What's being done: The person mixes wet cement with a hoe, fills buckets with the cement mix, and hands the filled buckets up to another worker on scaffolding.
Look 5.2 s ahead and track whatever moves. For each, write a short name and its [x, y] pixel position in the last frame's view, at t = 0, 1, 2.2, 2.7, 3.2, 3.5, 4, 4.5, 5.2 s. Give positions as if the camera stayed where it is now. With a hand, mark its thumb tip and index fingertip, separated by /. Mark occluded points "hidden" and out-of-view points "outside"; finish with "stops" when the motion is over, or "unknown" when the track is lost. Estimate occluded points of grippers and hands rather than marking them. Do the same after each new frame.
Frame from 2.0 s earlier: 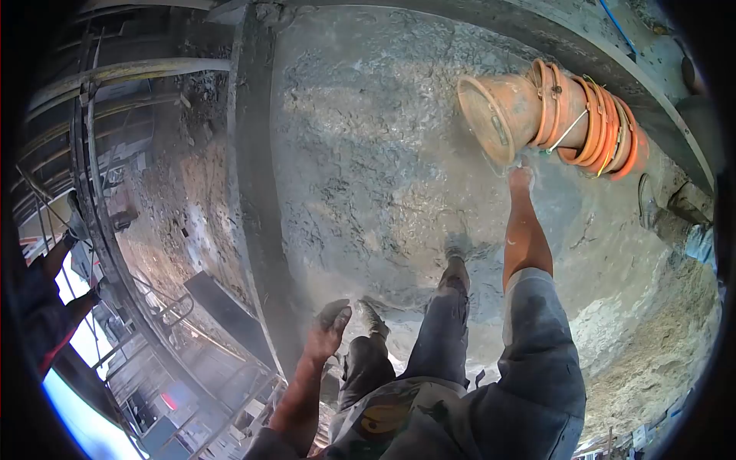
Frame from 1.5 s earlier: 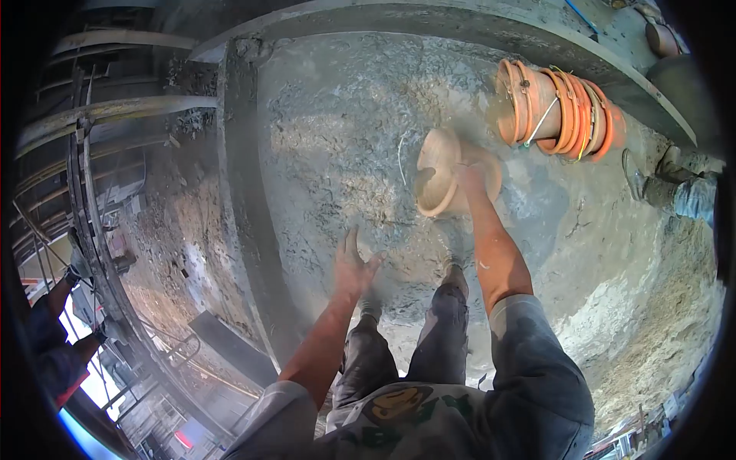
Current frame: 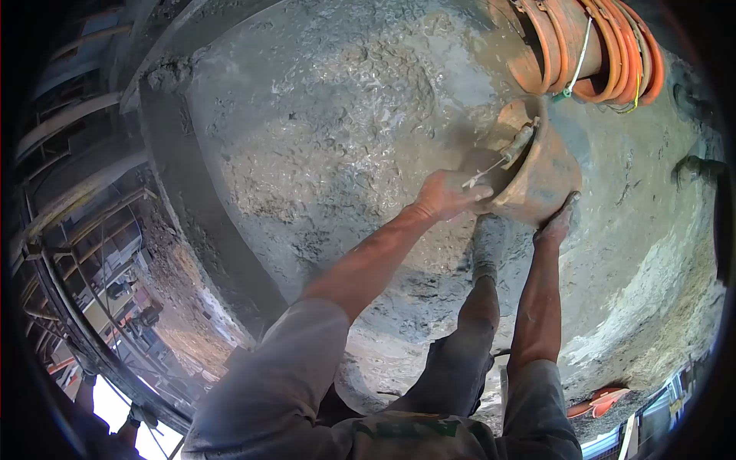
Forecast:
cement-stained orange bucket: [531, 163] [202, 226] hidden hidden hidden hidden hidden hidden hidden
orange bucket with wire handle: [523, 48] [523, 48] [523, 48] [523, 48] [523, 48] [523, 48] [515, 37] [480, 33] [457, 78]
left hand: [477, 195]/[474, 179] [190, 263]/[198, 265] unknown
right hand: [576, 195]/[565, 190] [288, 167]/[311, 174] unknown

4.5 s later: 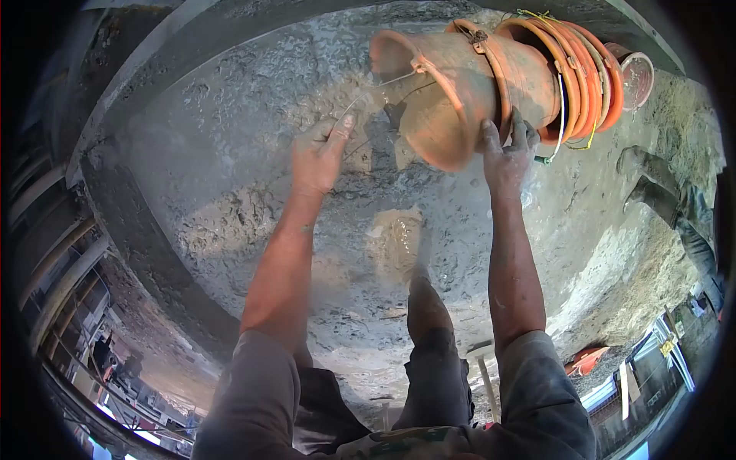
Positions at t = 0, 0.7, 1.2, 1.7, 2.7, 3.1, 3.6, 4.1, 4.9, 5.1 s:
orange bucket with wire handle: [435, 101] [406, 138] [432, 134] [265, 169] [233, 294] [235, 293] [181, 453] hidden hidden hidden
left hand: [348, 124]/[347, 138] [409, 210]/[396, 182] [324, 186]/[329, 187] [220, 275]/[225, 282] [224, 358]/[226, 351] [216, 363]/[217, 353] outside unknown
right hand: [498, 130]/[515, 115] [464, 151]/[462, 154] [464, 133]/[473, 131] [265, 153]/[283, 147] [264, 296]/[269, 298] [276, 309]/[281, 306] outside unknown

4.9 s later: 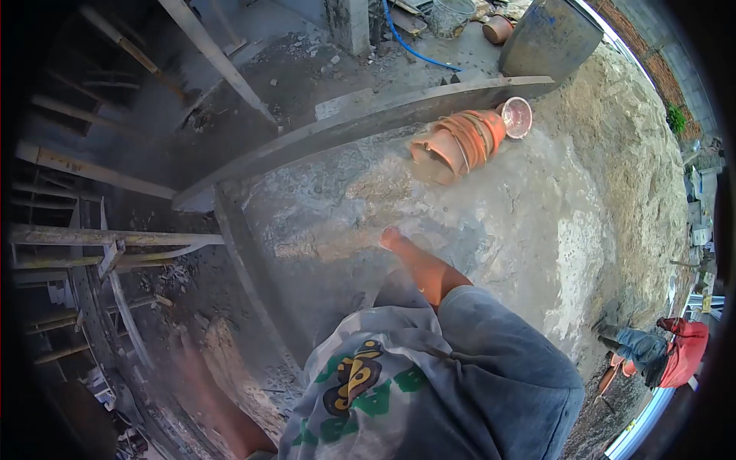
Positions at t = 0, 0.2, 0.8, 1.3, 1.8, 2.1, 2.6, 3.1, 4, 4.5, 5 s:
orange bucket with wire handle: [437, 156] [437, 156] [440, 183] [465, 209] [442, 184] [388, 158] [313, 233] [297, 294] [266, 323] [115, 408] [65, 389]
left hand: [182, 333]/[183, 329] [308, 254]/[303, 250] [411, 161]/[406, 153] [436, 202]/[432, 205] [406, 180]/[406, 183] [353, 197]/[355, 196] [305, 288]/[309, 293] [289, 321]/[290, 313] [223, 334]/[235, 333] unknown
right hand: [378, 245]/[384, 241] [439, 216]/[443, 215] [468, 183]/[468, 173] [476, 225]/[486, 221] [430, 203]/[434, 208] [396, 185]/[403, 187] [330, 261]/[332, 243] [322, 308]/[325, 311] [298, 303]/[302, 302] [100, 394]/[105, 393] [164, 297]/[165, 280]

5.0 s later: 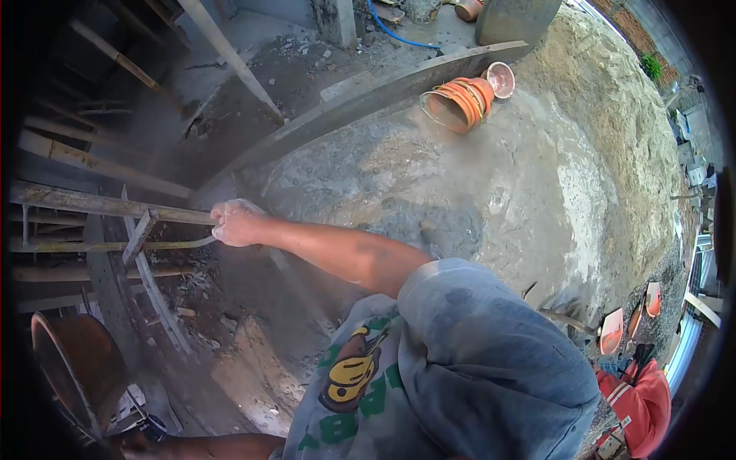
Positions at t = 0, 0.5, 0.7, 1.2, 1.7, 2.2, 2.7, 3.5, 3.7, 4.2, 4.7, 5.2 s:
orange bucket with white and green handle: [450, 109] [450, 109] [450, 109] [440, 115] [432, 203] [479, 310] [448, 295] [328, 234] [317, 223] [300, 238] [202, 380] [213, 444]
left hand: [122, 446]/[118, 442] [326, 224]/[325, 229] [398, 190]/[394, 192] [421, 175]/[423, 179] [432, 264]/[434, 254] [507, 321]/[502, 317] [474, 297]/[471, 295] [345, 232]/[355, 231] [386, 255]/[390, 253] [467, 287]/[468, 288] [522, 278]/[519, 276] [512, 271]/[509, 268]
right hand: [217, 230]/[217, 216] [453, 131]/[458, 128] [438, 100]/[437, 88] [435, 96]/[429, 91] [410, 165]/[401, 167] [476, 289]/[471, 294] [438, 278]/[433, 278] [288, 227]/[286, 222] [291, 207]/[292, 204] [198, 230]/[196, 217] unknown

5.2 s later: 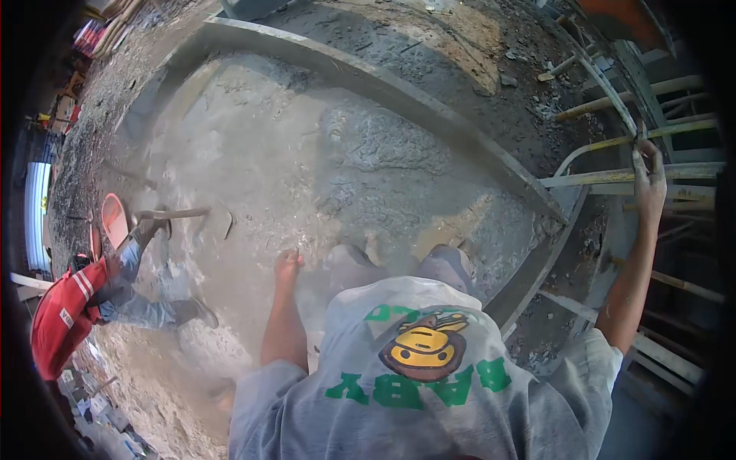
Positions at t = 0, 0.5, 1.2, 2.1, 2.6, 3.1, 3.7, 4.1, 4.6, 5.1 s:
orange bucket with thin wire handle: [393, 372] [393, 372] [396, 372] [414, 197] [217, 135] [248, 141] [371, 134] [421, 169] [502, 182] [587, 164]
left hand: [292, 251]/[294, 253] [338, 190]/[335, 190] [407, 316]/[405, 311] [306, 188]/[304, 186] [181, 148]/[184, 158] [228, 146]/[224, 152] [361, 117]/[348, 113] [403, 168]/[396, 177] [460, 160]/[453, 163] [329, 159]/[326, 160]
right hand: [637, 155]/[643, 141] [401, 370]/[397, 371] [420, 364]/[418, 365] [373, 219]/[376, 218] [252, 121]/[260, 125] [281, 133]/[285, 139] [410, 148]/[411, 157] [473, 189]/[477, 194] [527, 196]/[530, 199] [653, 162]/[662, 170]

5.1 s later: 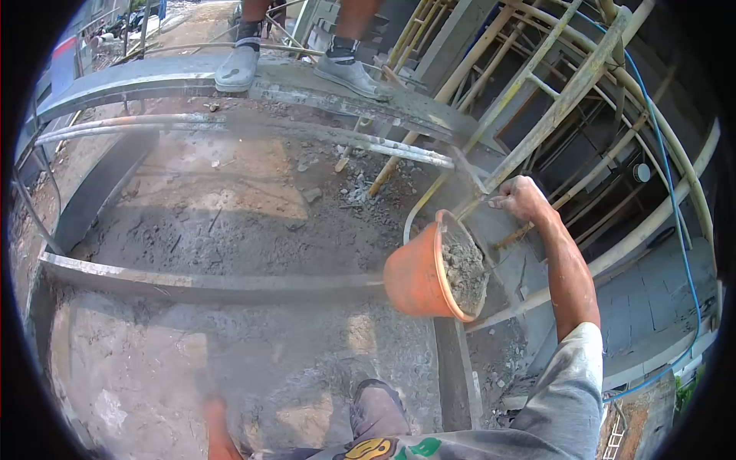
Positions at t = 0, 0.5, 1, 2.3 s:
orange bucket with thin wire handle: [436, 270] [429, 139] [241, 28] hidden
left hand: [215, 394]/[213, 394] [183, 374]/[185, 376] [156, 414]/[161, 415] [144, 457]/[144, 454]
right hand: [497, 203]/[509, 199] [536, 26]/[553, 34] [351, 0]/outside outside

